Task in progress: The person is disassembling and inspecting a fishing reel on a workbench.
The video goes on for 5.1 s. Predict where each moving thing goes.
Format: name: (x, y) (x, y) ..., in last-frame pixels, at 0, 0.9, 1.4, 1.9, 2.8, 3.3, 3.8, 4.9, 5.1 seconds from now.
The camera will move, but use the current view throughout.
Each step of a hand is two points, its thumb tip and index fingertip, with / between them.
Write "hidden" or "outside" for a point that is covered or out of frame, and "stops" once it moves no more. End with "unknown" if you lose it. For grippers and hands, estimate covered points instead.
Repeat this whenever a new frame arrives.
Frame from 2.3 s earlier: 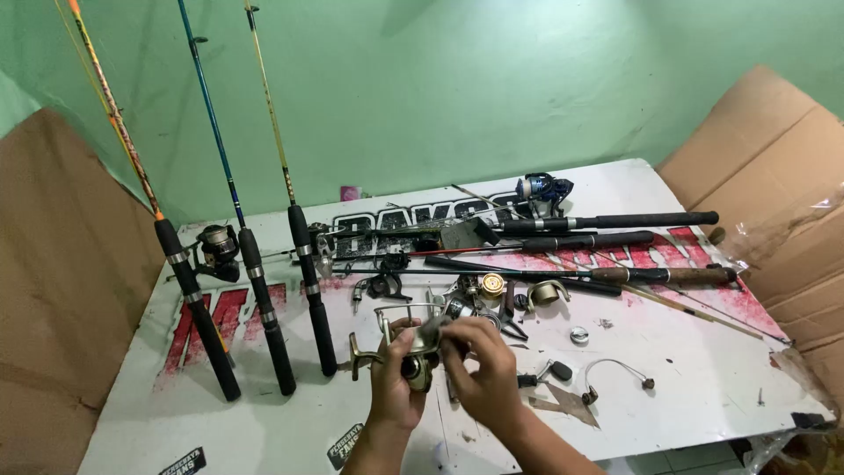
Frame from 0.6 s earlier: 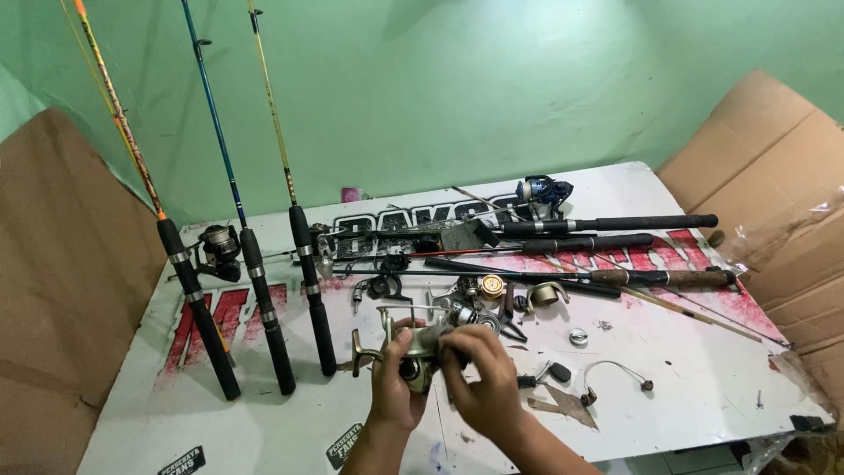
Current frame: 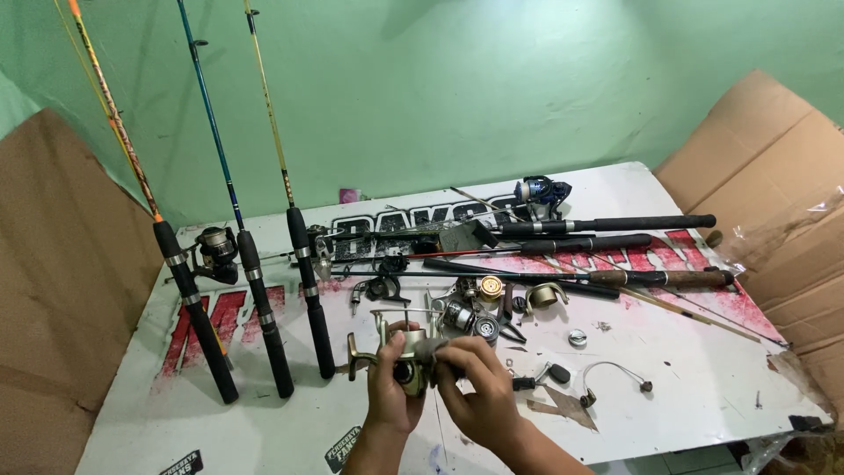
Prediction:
small grey piece of sandpaper: (429, 350) (437, 340) (432, 348) (438, 345) (436, 349) (432, 352) (437, 331) (433, 332) (427, 345)
right hand: (437, 367)/(437, 353) (445, 355)/(444, 346) (439, 368)/(438, 353) (443, 360)/(441, 349) (446, 364)/(444, 350) (439, 366)/(438, 353) (446, 352)/(441, 338) (445, 350)/(441, 336) (439, 364)/(438, 354)

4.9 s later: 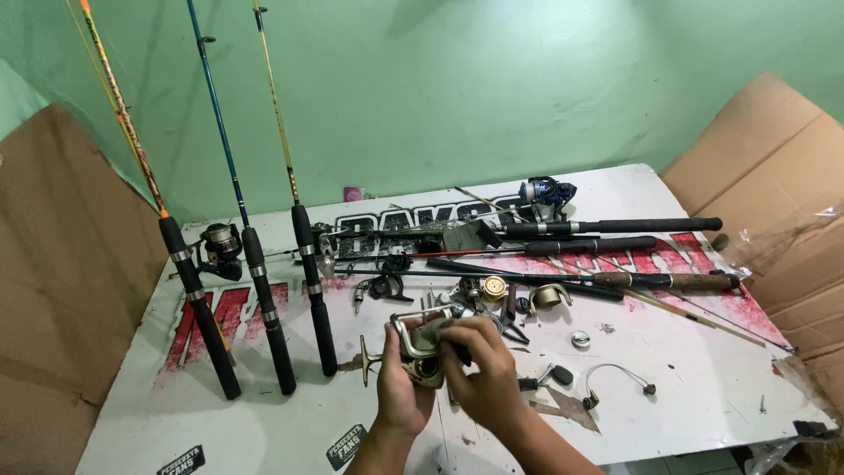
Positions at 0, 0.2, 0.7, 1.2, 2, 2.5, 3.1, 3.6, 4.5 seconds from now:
small grey piece of sandpaper: (434, 330) (427, 343) (441, 345) (423, 352) (432, 342) (434, 340) (431, 339) (432, 353) (435, 343)
left hand: (384, 328)/(424, 321) (386, 333)/(421, 331) (389, 323)/(416, 323) (406, 331)/(415, 330) (412, 333)/(418, 331) (409, 337)/(413, 330) (410, 334)/(413, 331) stops
right hand: (445, 348)/(442, 334) (440, 362)/(438, 352) (434, 368)/(436, 356) (429, 370)/(429, 363) (433, 359)/(435, 354) (435, 361)/(438, 349) (438, 360)/(440, 338) (433, 368)/(437, 353) (438, 357)/(440, 343)

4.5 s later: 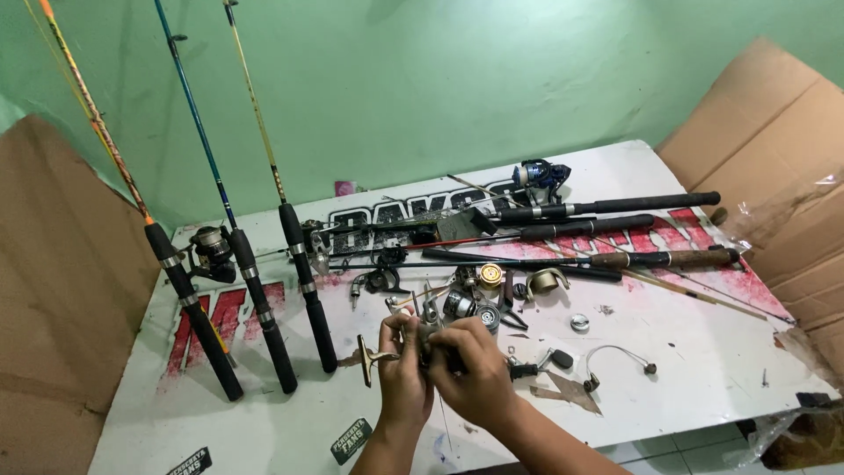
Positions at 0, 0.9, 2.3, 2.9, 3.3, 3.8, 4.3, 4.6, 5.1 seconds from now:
silver-gold spinning reel body: (421, 343) (422, 342) (410, 334) (414, 345) (406, 346) (403, 347) (409, 347) (408, 344) (415, 350)
small grey piece of sandpaper: (430, 336) (435, 335) (443, 315) (441, 327) (434, 340) (427, 344) (425, 338) (422, 337) (427, 331)
left hand: (409, 326)/(414, 321) (401, 325)/(411, 312) (408, 328)/(418, 302) (416, 339)/(412, 317) (402, 332)/(402, 318) (397, 331)/(400, 320) (406, 329)/(405, 305) (374, 320)/(407, 310) (389, 334)/(423, 323)
right hand: (434, 351)/(436, 337) (440, 352)/(435, 338) (443, 325)/(443, 313) (450, 336)/(444, 323) (440, 352)/(437, 337) (437, 355)/(432, 337) (437, 353)/(431, 333) (435, 350)/(429, 333) (432, 345)/(429, 332)

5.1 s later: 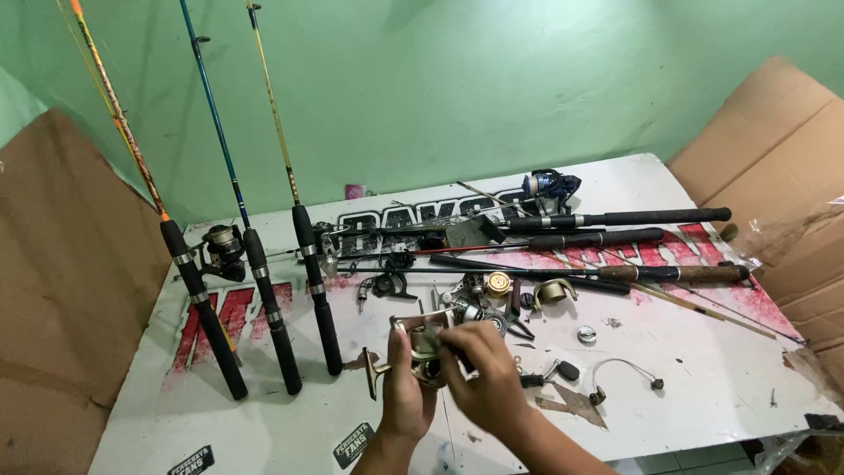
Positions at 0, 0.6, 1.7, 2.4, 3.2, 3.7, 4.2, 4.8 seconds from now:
small grey piece of sandpaper: (434, 334) (435, 343) (443, 347) (435, 351) (436, 349) (439, 352) (438, 341) (440, 352)
right hand: (439, 348)/(437, 335) (443, 356)/(440, 350) (450, 356)/(447, 347) (439, 364)/(434, 355) (442, 364)/(436, 353) (440, 361)/(436, 356) (443, 354)/(443, 346) (441, 372)/(439, 361)

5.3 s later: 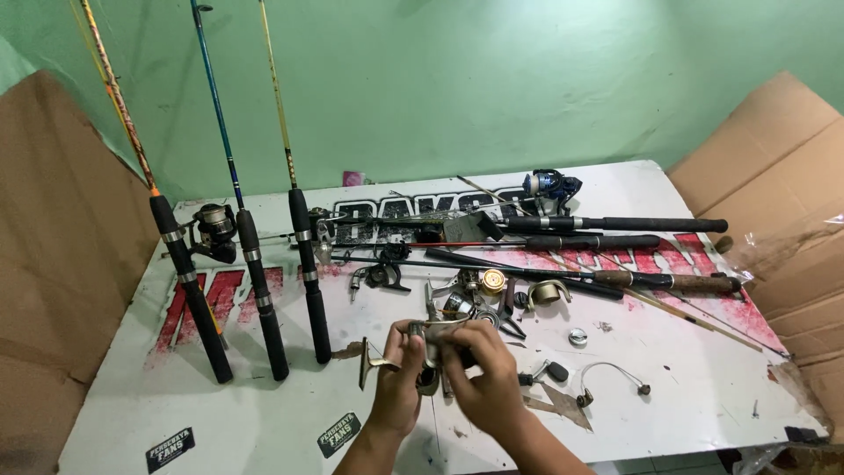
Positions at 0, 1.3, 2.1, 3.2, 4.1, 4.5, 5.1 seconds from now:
silver-gold spinning reel body: (426, 355) (421, 332) stops
small grey piece of sandpaper: (443, 336) (447, 327) (455, 331) (444, 330) (445, 329) (448, 318) (447, 325)
left hand: (413, 339)/(428, 332) (422, 326)/(416, 303) (419, 336)/(411, 302) (425, 336)/(430, 302) (432, 341)/(438, 309) (430, 338)/(435, 304) (426, 334)/(435, 302)

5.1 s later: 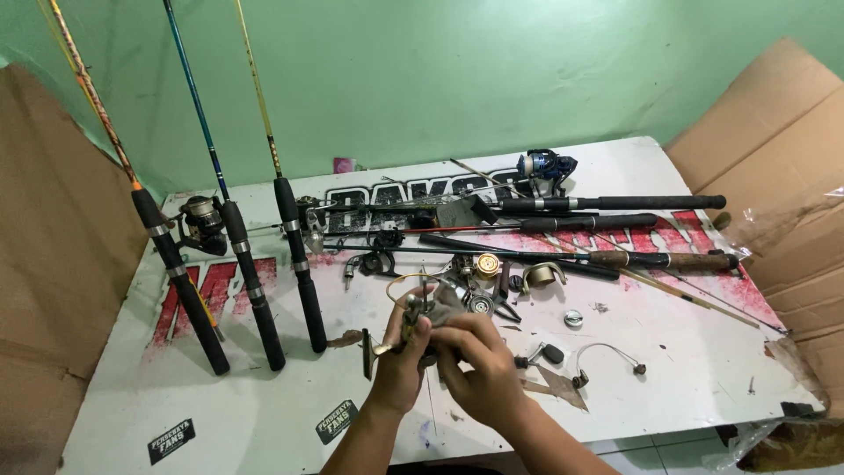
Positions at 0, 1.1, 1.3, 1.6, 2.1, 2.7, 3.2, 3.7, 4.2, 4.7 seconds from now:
small grey piece of sandpaper: (446, 310) (442, 306) (442, 304) (442, 305) (441, 307) (444, 306) (445, 307) (447, 299) (427, 334) (439, 328)
left hand: (425, 320)/(433, 288) (420, 321)/(432, 291) (423, 321)/(435, 292) (422, 319)/(432, 290) (431, 324)/(426, 286) (424, 323)/(431, 290) (426, 324)/(433, 293) (426, 319)/(431, 292) (387, 304)/(421, 284) (377, 310)/(409, 288)

